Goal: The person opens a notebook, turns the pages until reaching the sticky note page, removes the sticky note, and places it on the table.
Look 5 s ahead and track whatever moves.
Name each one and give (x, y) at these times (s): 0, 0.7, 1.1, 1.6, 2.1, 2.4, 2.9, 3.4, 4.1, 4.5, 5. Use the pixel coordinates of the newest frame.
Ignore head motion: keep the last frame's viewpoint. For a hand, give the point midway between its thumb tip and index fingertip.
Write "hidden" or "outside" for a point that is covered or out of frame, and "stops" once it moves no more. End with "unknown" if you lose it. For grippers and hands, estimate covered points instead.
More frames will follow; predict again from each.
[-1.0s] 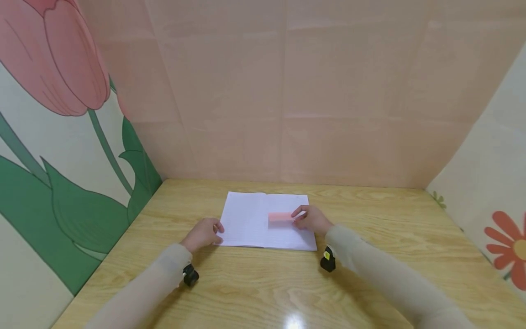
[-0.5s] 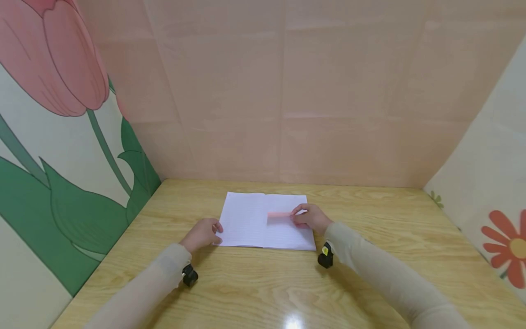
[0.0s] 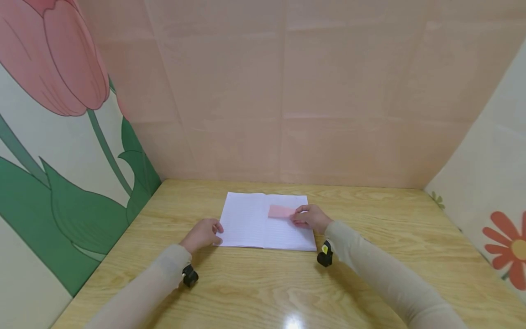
pink sticky note pad: (281, 212) (282, 212) (283, 211) (283, 212) (283, 212) (284, 213) (313, 187) (329, 202) (326, 215) stops
right hand: (301, 218) (301, 220) (302, 221) (302, 221) (302, 221) (303, 222) (333, 199) (351, 209) (348, 220) stops

